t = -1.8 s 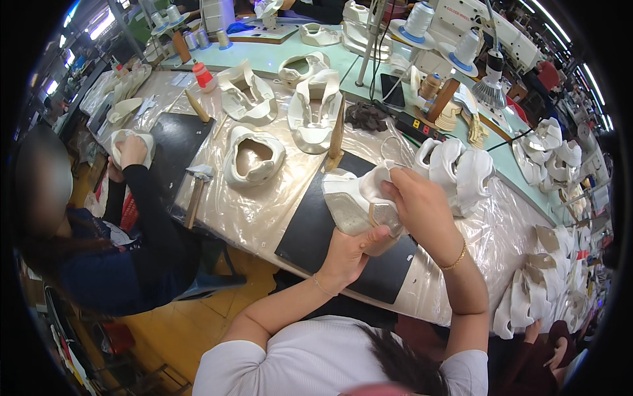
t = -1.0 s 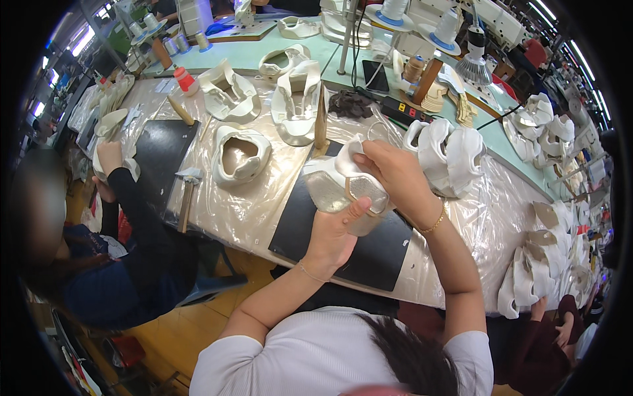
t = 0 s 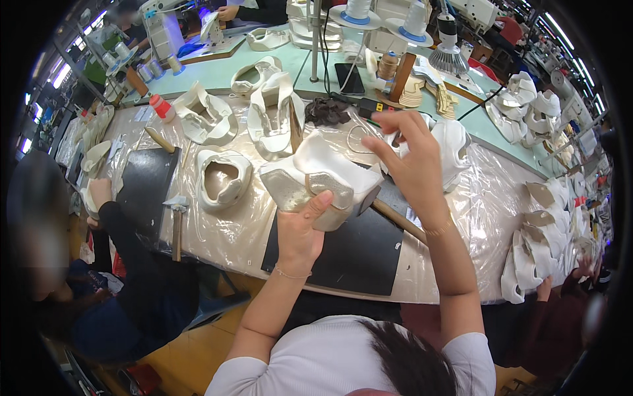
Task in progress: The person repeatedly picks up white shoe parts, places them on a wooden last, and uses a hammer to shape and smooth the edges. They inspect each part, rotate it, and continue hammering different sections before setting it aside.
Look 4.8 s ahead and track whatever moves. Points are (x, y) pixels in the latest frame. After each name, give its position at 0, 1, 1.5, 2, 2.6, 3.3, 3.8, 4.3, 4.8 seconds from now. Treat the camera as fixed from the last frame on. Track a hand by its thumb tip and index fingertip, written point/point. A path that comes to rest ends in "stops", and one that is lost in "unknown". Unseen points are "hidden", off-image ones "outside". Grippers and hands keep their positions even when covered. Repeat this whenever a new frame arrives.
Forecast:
white shoe upper: (318, 182) (316, 202) (323, 198) (327, 211) (327, 207) (328, 208) (329, 202) (328, 202) (330, 192)
left hand: (329, 194)/(313, 163) (329, 209)/(329, 190) (278, 206)/(289, 194) (332, 271)/(328, 266) (329, 261)/(332, 252) (330, 259)/(332, 246) (331, 248)/(328, 231) (329, 254)/(340, 235) (328, 241)/(331, 237)
right hand: (364, 146)/(374, 115) (337, 228)/(357, 215) (347, 217)/(356, 202) (347, 262)/(340, 253) (349, 259)/(341, 251) (352, 257)/(348, 247) (347, 247)/(348, 237) (345, 251)/(347, 242) (352, 239)/(345, 229)

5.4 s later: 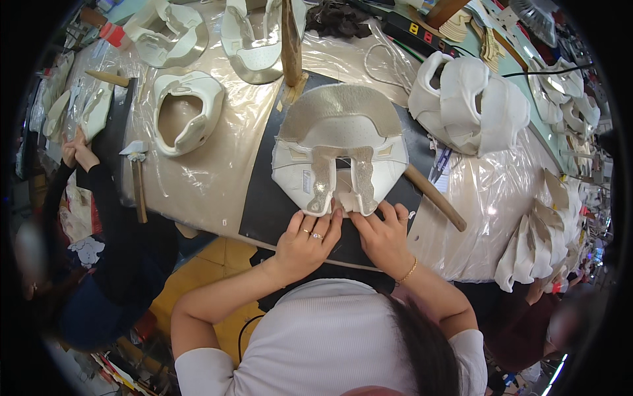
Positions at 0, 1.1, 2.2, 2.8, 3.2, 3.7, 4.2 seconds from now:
white shoe upper: (340, 148) (315, 145) (307, 104) (312, 96) (336, 94) (351, 128) hidden
left hand: (328, 231)/(335, 214) (354, 216)/(357, 201) (319, 147)/(306, 134) (324, 133)/(312, 120) (316, 127)/(311, 120) (311, 121)/(304, 116) (302, 111)/(297, 109)
right hand: (360, 223)/(352, 210) (365, 211)/(360, 186) (348, 149)/(347, 133) (351, 142)/(349, 132) (343, 158)/(344, 141) (340, 161)/(343, 151) (322, 139)/(322, 132)

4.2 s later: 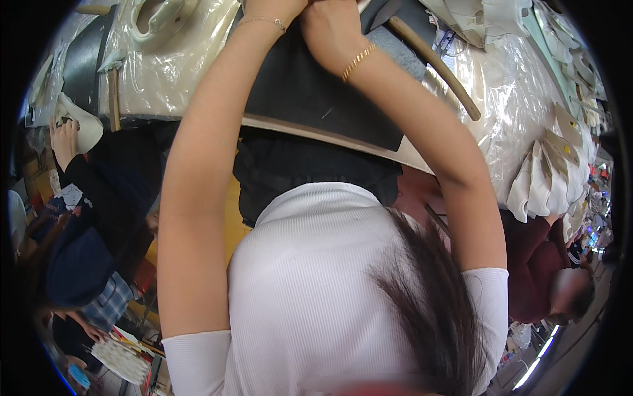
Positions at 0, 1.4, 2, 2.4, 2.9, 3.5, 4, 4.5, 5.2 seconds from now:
white shoe upper: hidden outside outside outside outside (245, 3) (242, 6) (257, 15) (294, 23)
left hand: outside (272, 1)/outside (268, 1)/(263, 4) (264, 7)/(262, 3) (271, 13)/outside (267, 22)/(275, 6) (246, 34)/(257, 17) (259, 26)/(262, 8) (303, 24)/(295, 13)
right hand: (309, 17)/(310, 13) (295, 1)/outside (288, 23)/(287, 14) (283, 29)/(285, 19) (282, 37)/(278, 21) (276, 43)/(275, 28) (280, 48)/(275, 31) (276, 64)/(274, 39) (323, 39)/(335, 31)

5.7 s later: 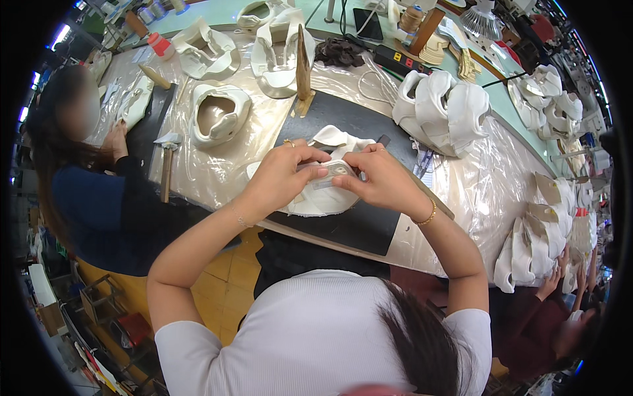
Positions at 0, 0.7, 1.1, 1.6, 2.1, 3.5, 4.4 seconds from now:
white shoe upper: (316, 180) (317, 160) (317, 161) (317, 162) (322, 134) (356, 173) (364, 177)
left hand: (323, 174)/(323, 161) (312, 173)/(325, 168) (351, 222)/(348, 204) (336, 238)/(338, 219) (320, 206)/(327, 195) (344, 205)/(328, 178) (345, 218)/(330, 183)
right hand: (335, 186)/(348, 178) (345, 212)/(346, 202) (368, 173)/(365, 163) (343, 193)/(344, 189) (344, 187)/(348, 161) (349, 182)/(353, 182) (336, 179)/(344, 173)

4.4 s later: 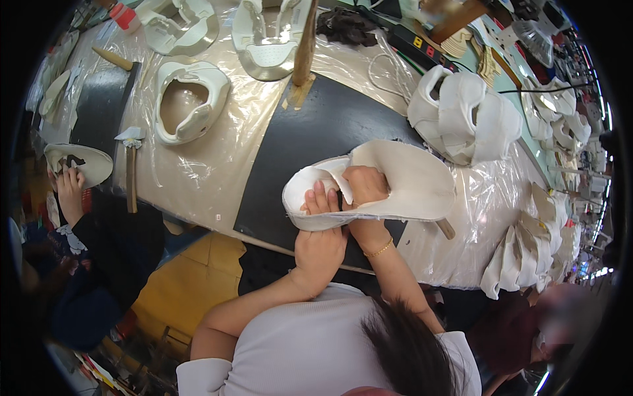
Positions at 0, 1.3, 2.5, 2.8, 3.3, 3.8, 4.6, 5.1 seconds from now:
white shoe upper: (368, 186) (354, 169) (335, 158) (336, 162) (336, 149) (342, 135) (339, 129) (345, 126)
left hand: (341, 228)/(328, 191) (341, 206)/(337, 176) (339, 193)/(327, 158) (338, 196)/(326, 160) (332, 190)/(327, 181) (338, 166)/(338, 138) (334, 179)/(326, 160) (355, 182)/(352, 160)
right hand: (336, 188)/(345, 181) (338, 167)/(345, 159) (336, 170)/(334, 153) (335, 163)/(337, 149) (335, 149)/(340, 145) (348, 156)/(348, 134) (346, 148)/(347, 131) (344, 146)/(350, 133)

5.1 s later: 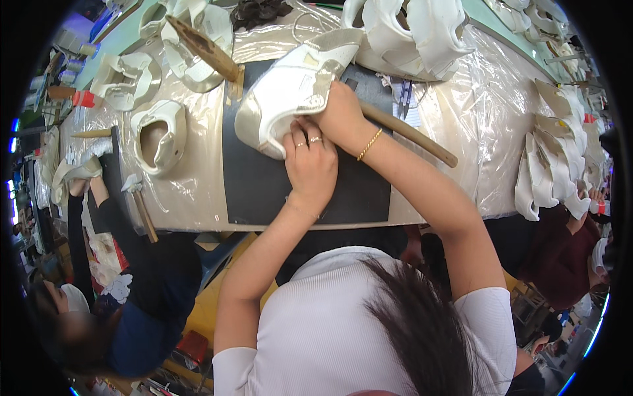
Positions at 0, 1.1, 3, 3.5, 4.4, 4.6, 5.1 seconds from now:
white shoe upper: (292, 94) (275, 150) (281, 108) (292, 103) (296, 111) (301, 123) (308, 137)
left hand: (324, 140)/(311, 121) (276, 177)/(272, 172) (266, 126)/(280, 111) (294, 140)/(307, 120) (300, 128)/(299, 103) (309, 142)/(302, 105) (284, 160)/(297, 117)
right hand: (300, 112)/(302, 98) (284, 171)/(282, 158) (304, 170)/(310, 155) (323, 160)/(322, 144) (324, 170)/(331, 148) (338, 151)/(364, 118) outside

